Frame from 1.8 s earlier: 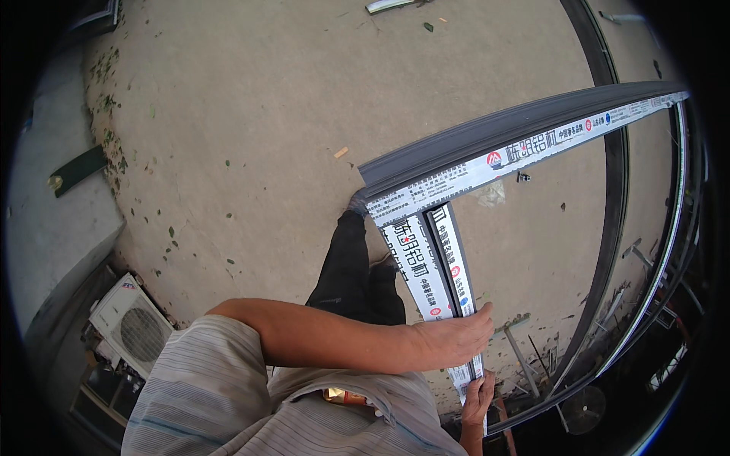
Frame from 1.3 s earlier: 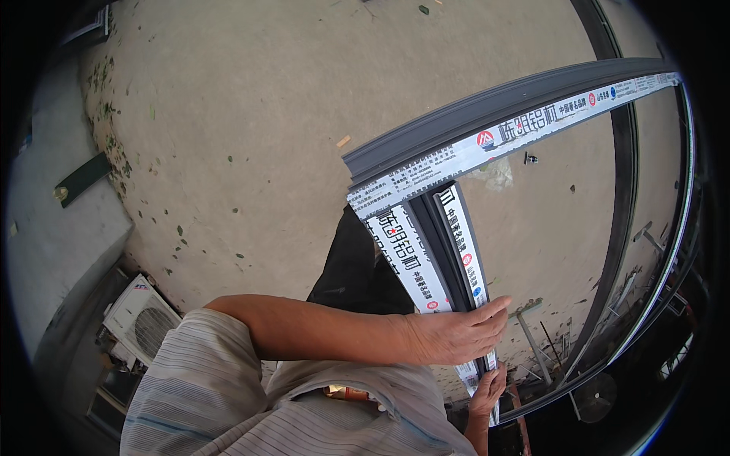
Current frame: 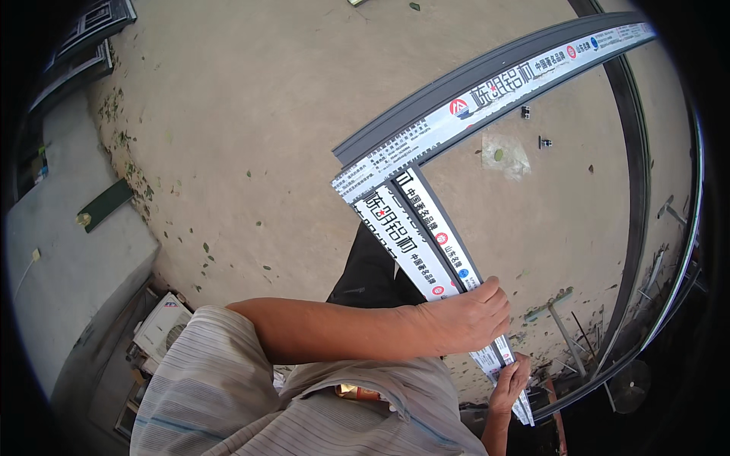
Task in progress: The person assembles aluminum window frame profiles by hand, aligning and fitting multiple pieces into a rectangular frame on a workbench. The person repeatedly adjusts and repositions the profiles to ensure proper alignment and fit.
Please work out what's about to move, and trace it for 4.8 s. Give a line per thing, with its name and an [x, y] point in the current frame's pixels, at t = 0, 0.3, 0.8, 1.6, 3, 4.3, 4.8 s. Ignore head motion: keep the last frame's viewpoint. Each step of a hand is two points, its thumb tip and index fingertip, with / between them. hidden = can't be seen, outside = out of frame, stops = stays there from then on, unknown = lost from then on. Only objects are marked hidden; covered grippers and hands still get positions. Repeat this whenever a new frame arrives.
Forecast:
long aluminum strip with printed white film: [500, 342] [499, 342] [493, 348] [488, 340] [504, 352] [501, 347] [493, 327]
left hand: [486, 327]/[493, 310] [482, 324]/[490, 308] [453, 318]/[487, 295] [473, 324]/[489, 306] [486, 329]/[495, 309] [481, 326]/[487, 310] [468, 319]/[486, 301]
right hand: [514, 363]/[509, 359] [514, 364]/[511, 359] [499, 356]/[499, 352] [504, 364]/[503, 357] [514, 365]/[512, 360] [514, 363]/[508, 360] [508, 351]/[505, 350]

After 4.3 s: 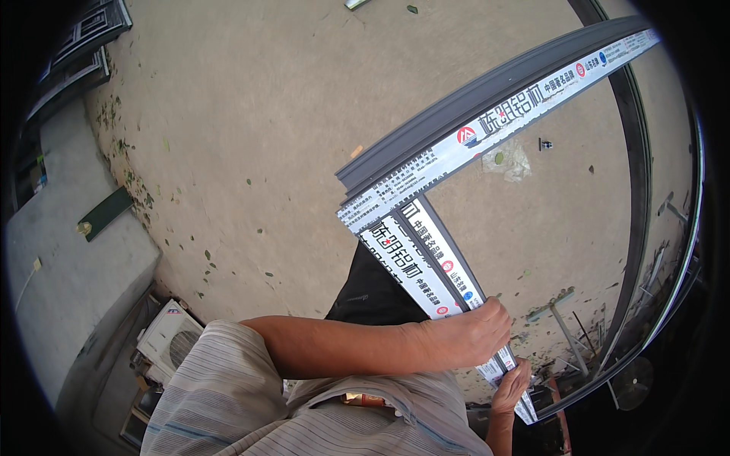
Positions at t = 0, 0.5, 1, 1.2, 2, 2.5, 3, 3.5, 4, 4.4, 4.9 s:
long aluminum strip with printed white film: [503, 353] [495, 334] [515, 332] [510, 344] [241, 147] outside hidden hidden hidden hidden hidden
left hand: [483, 336]/[489, 320] [470, 329]/[487, 311] [499, 346]/[508, 306] [482, 336]/[485, 296] [151, 161]/[135, 137] [103, 70]/[97, 68] [110, 13]/[107, 11] unknown
right hand: [516, 367]/[511, 364] [510, 356]/[507, 354] [522, 350]/[524, 354] [509, 363]/[525, 364] [281, 154]/[279, 152] outside unknown

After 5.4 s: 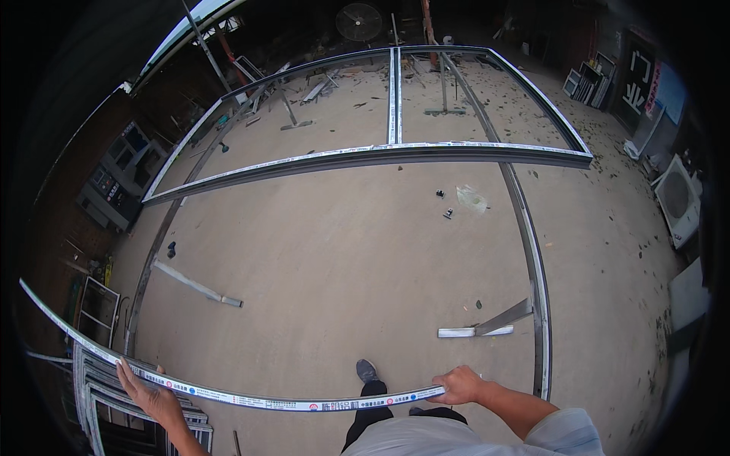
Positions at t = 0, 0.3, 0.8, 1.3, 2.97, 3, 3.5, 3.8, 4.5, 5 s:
long aluminum strip with printed white film: [234, 399] [235, 268] [334, 127] [406, 77] [445, 80] [446, 80] [439, 77] [442, 82] [425, 72] [405, 57]
long aluminum strip with printed white film: [399, 91] [399, 91] [399, 91] [399, 91] [399, 91] [399, 91] [404, 76] [402, 77] [401, 76] [397, 74]
left hand: [153, 371]/[121, 358] [202, 245]/[170, 232] [339, 185]/[332, 178] [391, 143]/[386, 143] [397, 143]/[395, 132] [398, 142]/[396, 131] [399, 137]/[397, 128] [401, 136]/[399, 129] [405, 138]/[400, 126] [408, 137]/[402, 123]
right hand: [428, 399]/[441, 391] [412, 351]/[429, 349] [427, 252]/[440, 263] [448, 178]/[455, 192] [476, 153]/[482, 166] [477, 154]/[483, 165] [479, 150]/[487, 163] [481, 151]/[489, 165] [457, 123]/[460, 135] [427, 92]/[422, 97]

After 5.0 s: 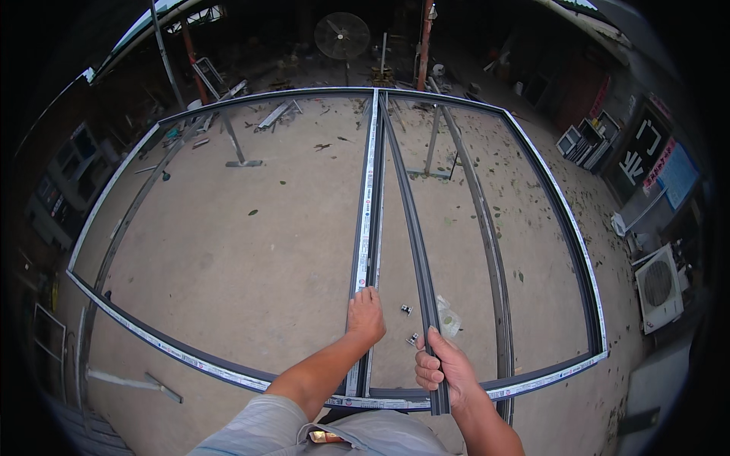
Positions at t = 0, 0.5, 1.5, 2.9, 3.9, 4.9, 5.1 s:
long aluminum strip with printed white film: [408, 205] [377, 206] [426, 208] [392, 204] [388, 218] [370, 282] [369, 282]
long aluminum strip with printed white film: [380, 199] [383, 207] [405, 212] [400, 297] stops
left hand: [376, 316]/[371, 288] [373, 328]/[369, 304] [394, 335]/[381, 307] [360, 326]/[347, 311] [361, 326]/[348, 311] [379, 312]/[355, 307] [379, 305]/[352, 295]
right hand: [434, 328]/[421, 344] [348, 316]/[351, 326] [439, 346]/[444, 353] [386, 356]/[391, 361] [379, 352]/[381, 355] [358, 341]/[366, 357] [353, 344]/[367, 357]

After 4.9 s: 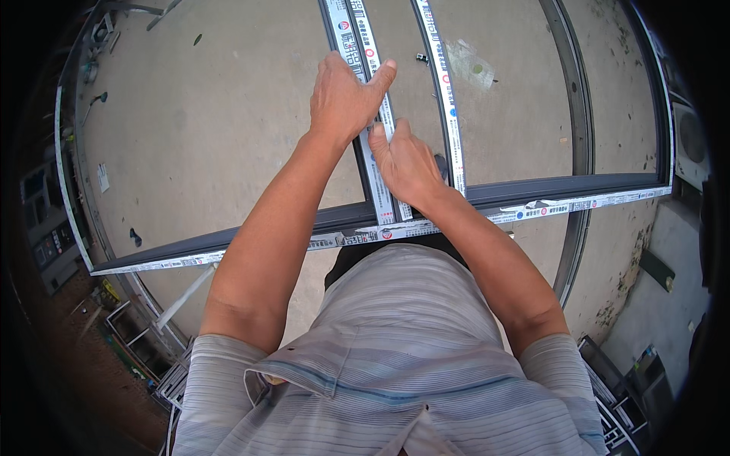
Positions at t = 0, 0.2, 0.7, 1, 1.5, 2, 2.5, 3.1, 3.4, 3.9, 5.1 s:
long aluminum strip with printed white film: [363, 28] [362, 30] [359, 27] [350, 5] outside outside outside outside outside stops
long aluminum strip with printed white film: [432, 34] [432, 34] [432, 34] [432, 34] [432, 34] [432, 34] [432, 34] hidden outside hidden hidden
left hand: [393, 69]/[350, 72] [388, 59]/[339, 55] [384, 57]/[334, 51] [382, 60]/[336, 57] [388, 70]/[348, 65] [392, 79]/[352, 81] [378, 37]/[342, 49] [389, 34]/[354, 40] [392, 34]/[359, 39] [396, 35]/[363, 38] [393, 34]/[356, 37]
right hand: [372, 125]/[393, 142] [366, 132]/[393, 143] [359, 137]/[392, 147] [363, 136]/[391, 149] [351, 13]/[379, 22] outside outside [412, 0]/[425, 5] [423, 3]/[440, 10] outside [405, 18]/[422, 7]

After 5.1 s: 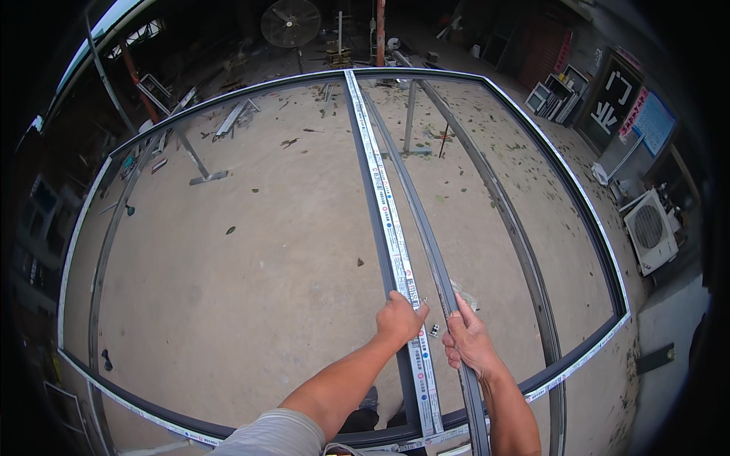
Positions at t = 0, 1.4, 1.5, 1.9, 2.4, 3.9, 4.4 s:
long aluminum strip with printed white film: [422, 222] [439, 208] [422, 214] [450, 219] [462, 208] [463, 211] [447, 221]
right hand: [450, 314]/[453, 296] [451, 279]/[453, 265] [448, 285]/[448, 270] [459, 298]/[461, 283] [469, 284]/[471, 270] [473, 283]/[473, 271] [466, 290]/[466, 276]

